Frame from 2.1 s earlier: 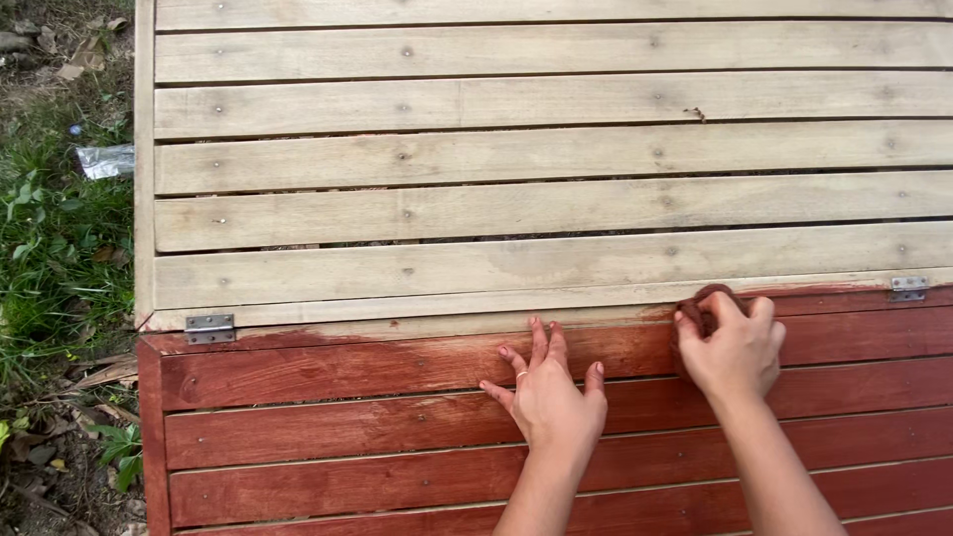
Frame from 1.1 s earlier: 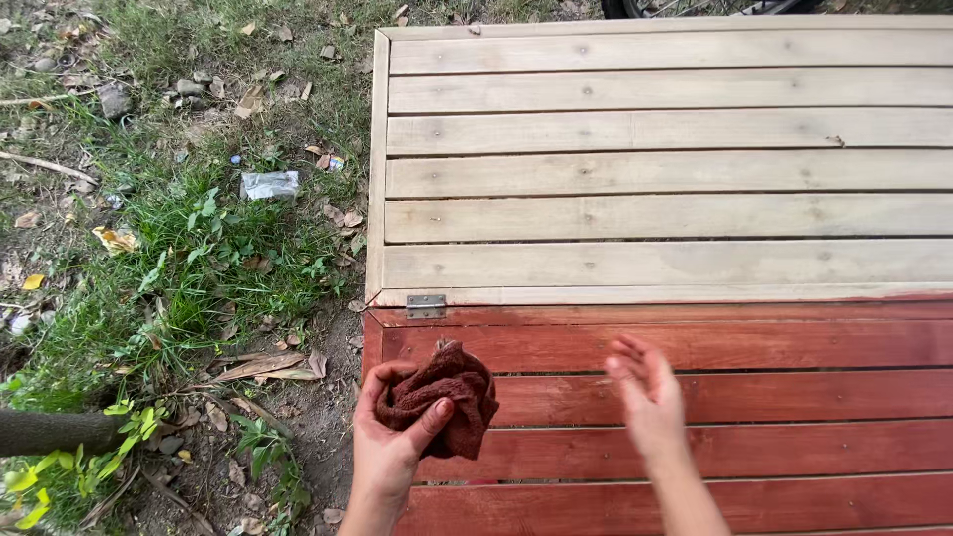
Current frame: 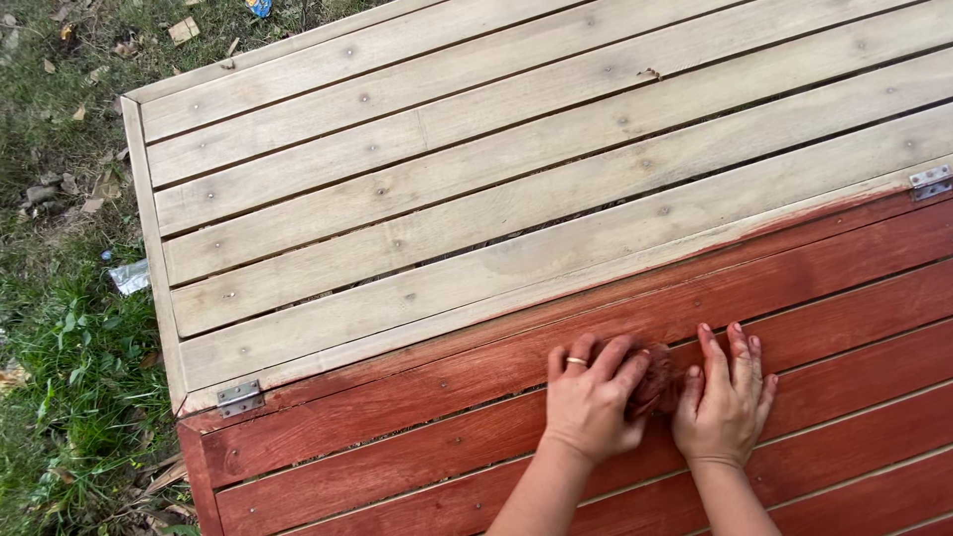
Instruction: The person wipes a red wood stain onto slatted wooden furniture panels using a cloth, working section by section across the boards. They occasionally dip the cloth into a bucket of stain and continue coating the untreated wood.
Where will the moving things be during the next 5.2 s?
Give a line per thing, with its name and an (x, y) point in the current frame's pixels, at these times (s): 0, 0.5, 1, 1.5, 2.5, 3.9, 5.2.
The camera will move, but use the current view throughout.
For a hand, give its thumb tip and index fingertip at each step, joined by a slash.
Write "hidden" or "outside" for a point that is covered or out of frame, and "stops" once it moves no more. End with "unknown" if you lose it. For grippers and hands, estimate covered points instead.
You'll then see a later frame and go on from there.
reddish-brown stained cloth: (637, 381) (284, 478) (676, 339) (294, 419) (385, 393) (580, 325) (457, 384)
left hand: (630, 411)/(638, 360) (302, 487)/(272, 450) (698, 365)/(703, 320) (315, 434)/(306, 381) (383, 411)/(385, 362) (584, 356)/(602, 308) (466, 403)/(479, 364)
right hand: (694, 363)/(706, 326) (687, 364)/(703, 325) (673, 380)/(725, 340) (686, 377)/(715, 338) (685, 376)/(716, 338) (678, 388)/(708, 349) (687, 371)/(723, 330)

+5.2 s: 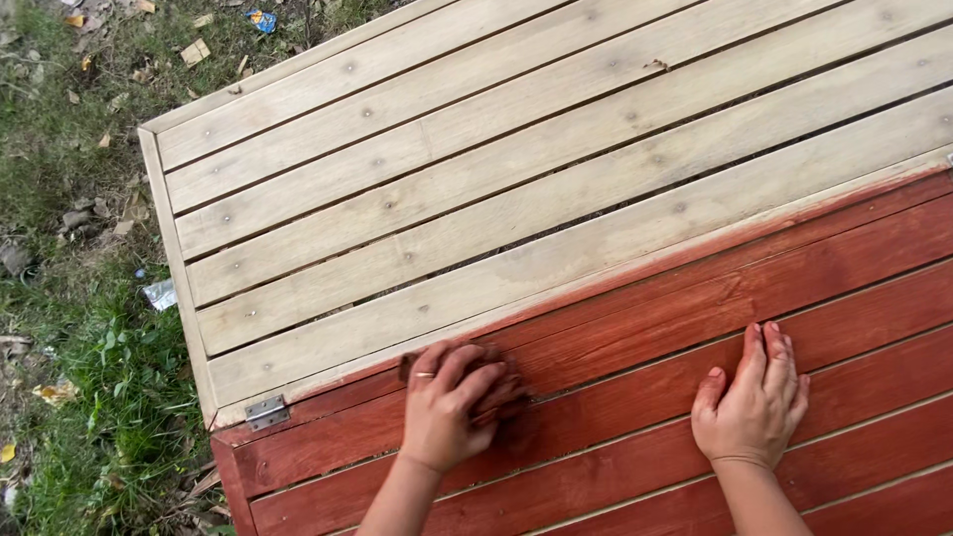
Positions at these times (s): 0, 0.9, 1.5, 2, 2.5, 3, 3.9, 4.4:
reddish-brown stained cloth: (476, 390) (638, 362) (355, 503) (761, 406) (569, 496) (608, 503) (736, 435) outside
left hand: (487, 408)/(497, 369) (708, 389)/(703, 354) (387, 524)/(379, 488) (826, 456)/(846, 428) (603, 535)/(611, 496) outside/(667, 513) (768, 489)/(787, 459) outside
right hand: (717, 368)/(755, 324) (717, 366)/(755, 325) (778, 444)/(823, 401) (789, 524)/(839, 498) (790, 524)/(839, 499) (777, 528)/(824, 500) (808, 529)/(863, 504) outside

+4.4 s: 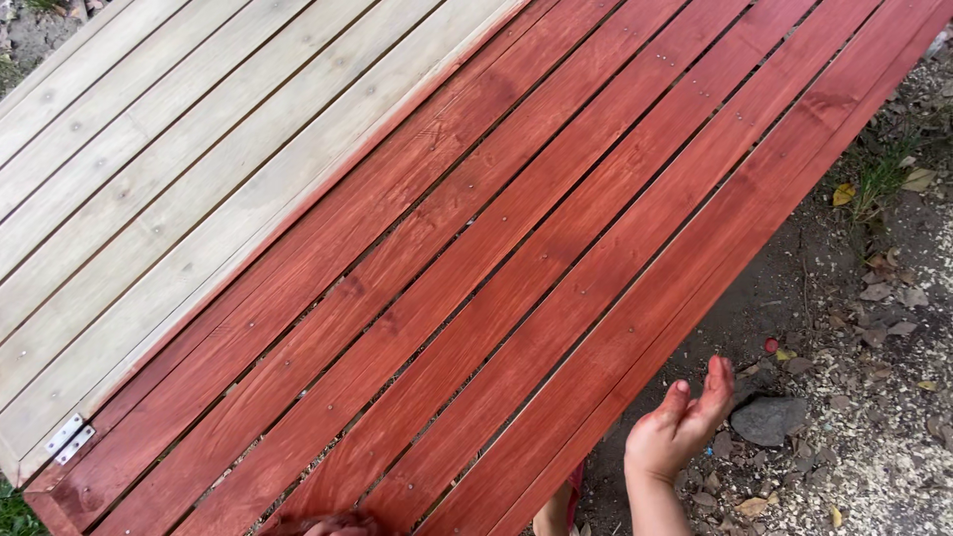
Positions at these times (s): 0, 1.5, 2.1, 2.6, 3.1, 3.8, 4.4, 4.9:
reddish-brown stained cloth: (325, 526) (485, 467) outside outside (352, 451) (380, 414) outside (321, 449)
left hand: (392, 510)/(396, 480) (545, 527)/(537, 505) outside outside outside outside outside outside
right hand: (683, 383)/(717, 358) (647, 438)/(670, 411) outside outside/(329, 492) (324, 469)/(338, 429) (388, 428)/(373, 403) outside (347, 475)/(319, 455)

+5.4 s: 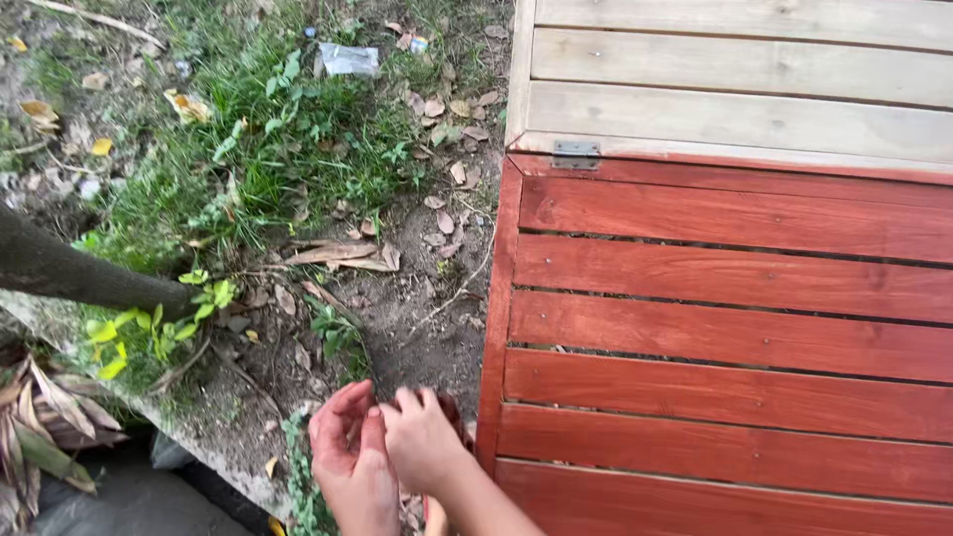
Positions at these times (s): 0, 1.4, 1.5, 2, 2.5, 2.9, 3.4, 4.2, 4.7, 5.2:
reddish-brown stained cloth: (444, 417) (484, 305) (542, 319) (675, 305) (720, 277) (679, 217) (498, 168) (542, 185) (479, 212) (575, 220)
left hand: (375, 413)/(363, 390) (441, 341)/(439, 321) (448, 327)/(446, 309) (471, 308)/(480, 308) (461, 317)/(462, 311) (461, 319)/(453, 308) (445, 326)/(440, 316) (474, 344)/(470, 332) stops
right hand: (386, 458)/(385, 439) (498, 337)/(492, 311) (556, 338)/(554, 314) (649, 319)/(670, 304) (720, 280)/(734, 259) (628, 244)/(641, 227) (509, 217)/(514, 200) (541, 204)/(549, 181) (484, 245)/(482, 222) (560, 253)/(570, 224)

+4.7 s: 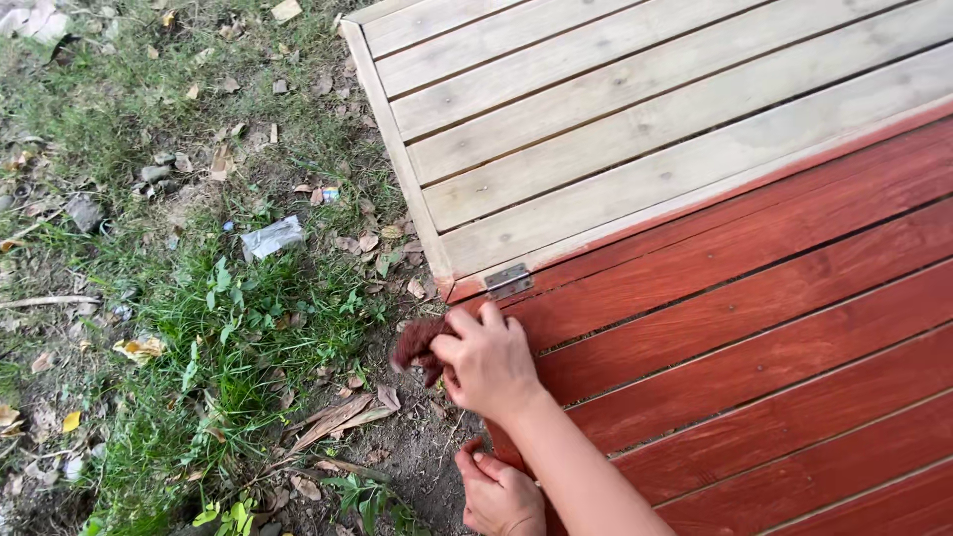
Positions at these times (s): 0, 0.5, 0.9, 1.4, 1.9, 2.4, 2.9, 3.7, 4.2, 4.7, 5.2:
reddish-brown stained cloth: (432, 344) (518, 313) (390, 498) (518, 456) (817, 355) (508, 504) (893, 464) outside outside outside outside
left hand: (481, 454)/(478, 439) (485, 452)/(482, 436) (338, 507)/(352, 480) (435, 450)/(436, 426) (436, 468)/(431, 443) (456, 444)/(455, 420) (482, 470)/(483, 452) (570, 485)/(574, 464) outside/(671, 452) outside outside
right hand: (450, 371)/(438, 353) (520, 347)/(516, 320) outside/(396, 529) (471, 485)/(482, 458) (794, 345)/(826, 317) outside/(493, 531) (867, 473)/(908, 439) outside outside outside outside

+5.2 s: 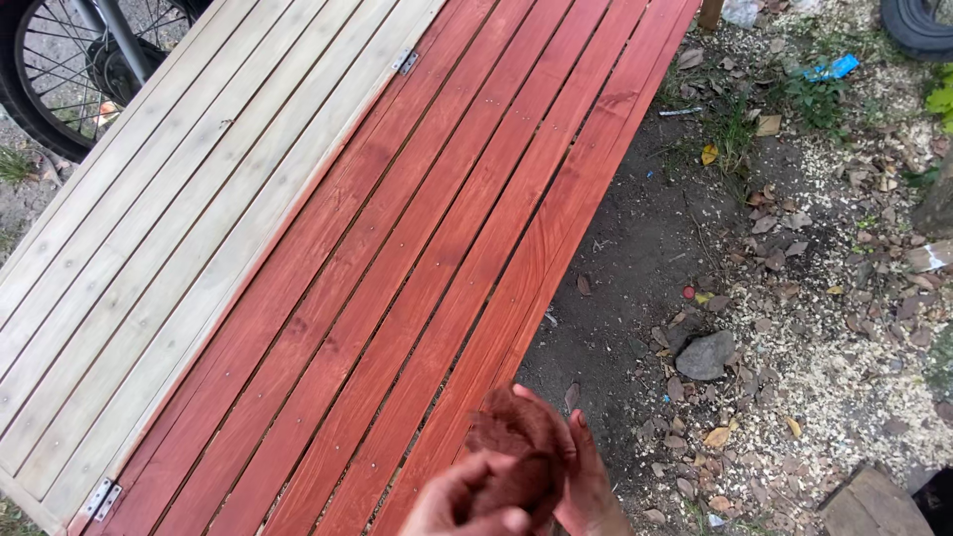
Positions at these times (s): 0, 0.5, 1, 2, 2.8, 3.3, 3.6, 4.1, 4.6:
reddish-brown stained cloth: (517, 459) (388, 451) (419, 404) (403, 456) outside (437, 399) (441, 411) (436, 410) (451, 372)
left hand: (514, 508)/(518, 469) (334, 430)/(387, 423) (351, 422)/(320, 425) (273, 499)/(270, 476) outside/(336, 535) (399, 447)/(401, 412) (447, 411)/(433, 375) (458, 402)/(451, 380) (483, 358)/(477, 351)
right hand: (578, 426)/(521, 403) (393, 477)/(392, 433) (463, 442)/(482, 381) (366, 477)/(381, 428) outside/(392, 513) (421, 431)/(426, 380) (514, 461)/(530, 463) (483, 402)/(534, 387) (516, 355)/(556, 328)

